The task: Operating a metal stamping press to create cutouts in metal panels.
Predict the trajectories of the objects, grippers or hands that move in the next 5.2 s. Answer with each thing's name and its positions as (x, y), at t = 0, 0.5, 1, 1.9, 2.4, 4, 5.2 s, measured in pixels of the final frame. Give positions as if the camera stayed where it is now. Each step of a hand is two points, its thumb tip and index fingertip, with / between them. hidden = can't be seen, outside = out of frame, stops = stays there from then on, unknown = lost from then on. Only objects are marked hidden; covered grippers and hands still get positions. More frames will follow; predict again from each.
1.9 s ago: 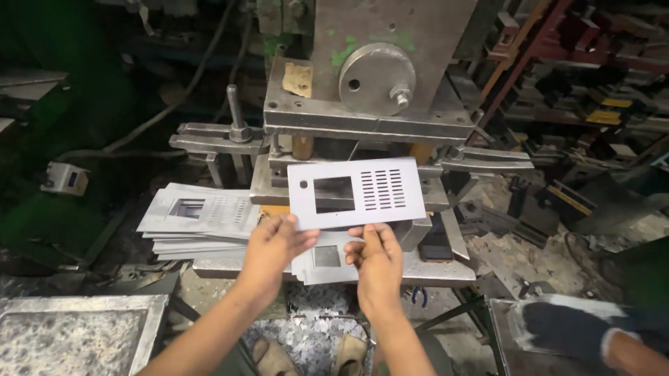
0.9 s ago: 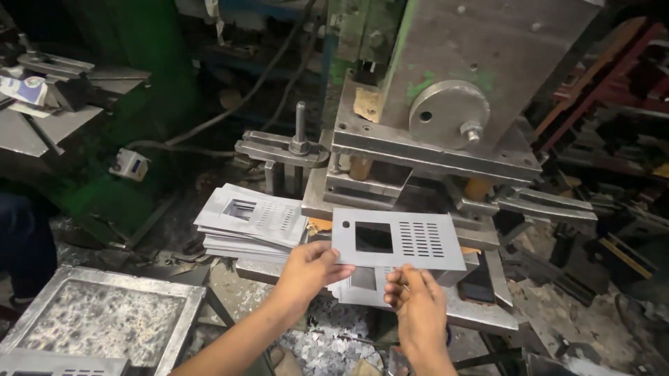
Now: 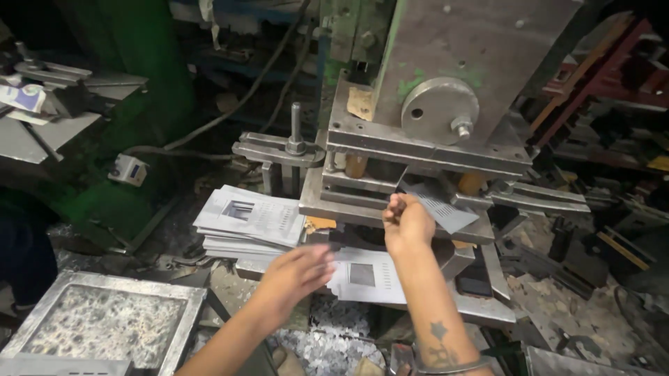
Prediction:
grey slotted metal panel: (431, 204) (407, 213) hidden hidden (399, 205) (380, 281) (380, 281)
grey slotted metal panel: (252, 215) (252, 215) (252, 215) (240, 219) (200, 237) hidden hidden
grey slotted metal panel: hidden hidden hidden hidden (255, 213) (255, 213) (236, 230)
left hand: (318, 249)/(327, 251) (212, 312)/(219, 310) (190, 302)/(199, 305) (180, 231)/(183, 237) (137, 273)/(144, 274) (170, 265)/(169, 273) (182, 259)/(182, 258)
right hand: (404, 196)/(402, 196) (417, 221)/(411, 224) (412, 200)/(408, 193) (406, 202)/(398, 199) (416, 223)/(411, 229) (410, 196)/(405, 196) (409, 201)/(402, 197)

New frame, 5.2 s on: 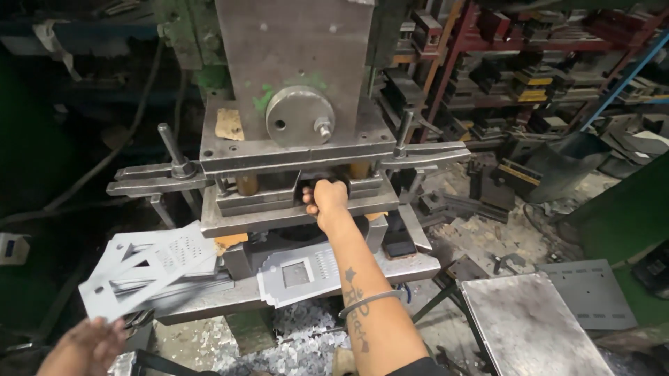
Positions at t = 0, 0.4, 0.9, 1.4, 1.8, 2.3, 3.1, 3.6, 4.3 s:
grey slotted metal panel: hidden (322, 184) (307, 270) (307, 270) (307, 270) (307, 270) (307, 270) (307, 270) hidden
grey slotted metal panel: (149, 270) (146, 284) (196, 251) (315, 187) hidden hidden hidden hidden (304, 271)
grey slotted metal panel: hidden hidden hidden (164, 252) (164, 252) (161, 255) (142, 271) (135, 296) (223, 246)
left hand: (98, 322)/(100, 321) (95, 343)/(100, 339) (122, 303)/(137, 296) (253, 218)/(265, 217) (134, 245)/(140, 241) (107, 266)/(89, 274) (89, 324)/(97, 322) (79, 364)/(84, 357) (150, 304)/(165, 292)
right hand: (319, 187)/(312, 185) (320, 195)/(320, 199) (325, 284)/(318, 288) (314, 190)/(305, 196) (321, 183)/(313, 181) (314, 189)/(307, 189) (314, 187)/(307, 187) (318, 180)/(312, 181) (319, 285)/(313, 297)

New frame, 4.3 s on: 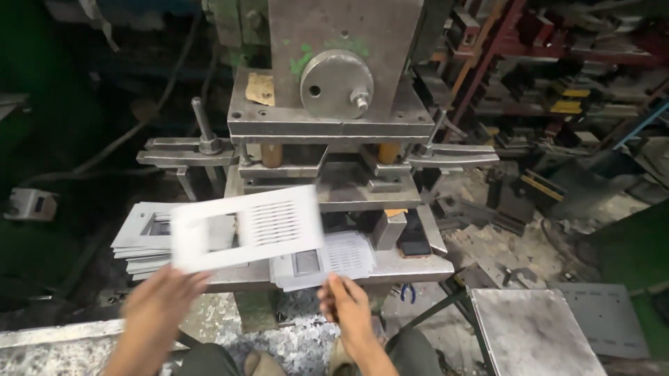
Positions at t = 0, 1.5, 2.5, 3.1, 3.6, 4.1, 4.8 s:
grey slotted metal panel: (247, 228) hidden (331, 217) (327, 267) stops
grey slotted metal panel: (162, 225) (184, 229) (104, 292) (320, 216) hidden hidden hidden
left hand: (172, 275)/(186, 266) (127, 237)/(117, 255) (46, 333)/(62, 321) (249, 236)/(258, 235) (257, 285)/(273, 280) unknown
right hand: (335, 277)/(327, 289) (343, 174)/(336, 182) (358, 239)/(352, 243) (331, 263)/(325, 264) (339, 178)/(330, 185) (345, 182)/(339, 180) (347, 179)/(339, 181)

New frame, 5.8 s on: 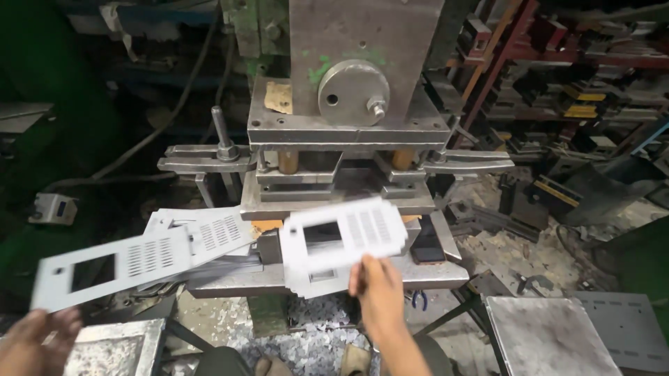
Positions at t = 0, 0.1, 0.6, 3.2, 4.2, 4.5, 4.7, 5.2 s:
grey slotted metal panel: (343, 234) (340, 255) (337, 263) (337, 263) (337, 263) hidden hidden hidden
grey slotted metal panel: (114, 268) (103, 260) (345, 209) hidden (341, 191) (346, 249) (338, 261) (338, 261)
grey slotted metal panel: (204, 240) (204, 240) (204, 240) (204, 240) (175, 247) (174, 246) (169, 251) (291, 224)
left hand: (42, 308)/(52, 305) (25, 313)/(35, 311) (284, 226)/(296, 229) unknown
right hand: (367, 254)/(362, 260) (361, 278)/(355, 286) (359, 238)/(341, 238) (353, 185)/(349, 184) (364, 200)/(363, 206) (367, 272)/(363, 280) (359, 289)/(352, 302) (345, 275)/(336, 279)

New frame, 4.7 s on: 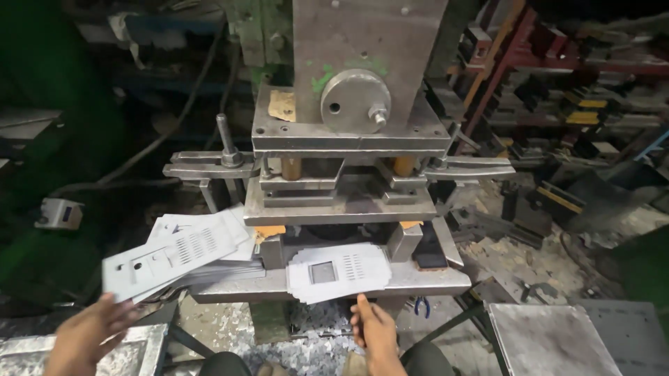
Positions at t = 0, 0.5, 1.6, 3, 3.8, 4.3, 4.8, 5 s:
grey slotted metal panel: (170, 258) (292, 232) hidden (345, 251) (339, 272) stops
grey slotted metal panel: hidden (181, 253) (181, 253) (157, 268) (358, 184) hidden hidden hidden
left hand: (105, 296)/(120, 302) (212, 258)/(229, 259) unknown
right hand: (361, 298)/(354, 310) (346, 283)/(337, 287) (359, 188)/(352, 186) (368, 272)/(365, 277) (346, 195)/(337, 198) (357, 190)/(349, 187) (353, 192)/(346, 193) (352, 190)/(346, 194)

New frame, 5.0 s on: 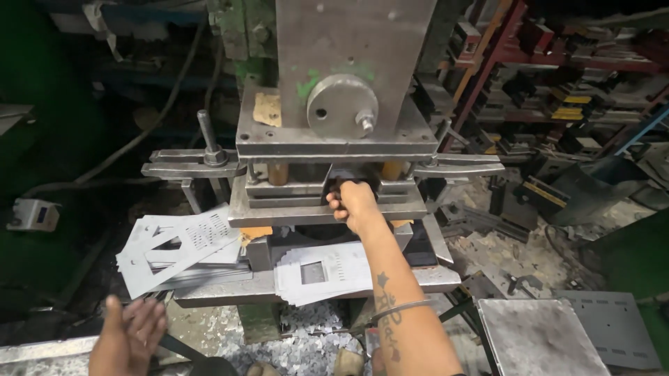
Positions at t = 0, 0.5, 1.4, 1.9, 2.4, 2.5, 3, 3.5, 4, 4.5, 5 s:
grey slotted metal panel: (180, 252) (178, 243) (322, 218) hidden hidden hidden hidden hidden (323, 257) (327, 261) (327, 261)
left hand: (109, 300)/(143, 303) (128, 283)/(140, 283) (253, 235)/(264, 235) (244, 288)/(257, 288) (129, 330)/(133, 338) (124, 310)/(126, 321) (143, 261)/(128, 280) (129, 250)/(100, 263) (135, 262)/(129, 277) (123, 258)/(120, 260) (132, 282)/(138, 284)
right hand: (340, 186)/(334, 189) (340, 177)/(332, 177) (333, 258)/(323, 261) (340, 179)/(330, 183) (345, 181)/(338, 182) (346, 176)/(337, 182) (342, 177)/(334, 182) (340, 180)/(334, 183) (347, 279)/(342, 288) (322, 321)/(317, 333) (319, 339)/(315, 349)

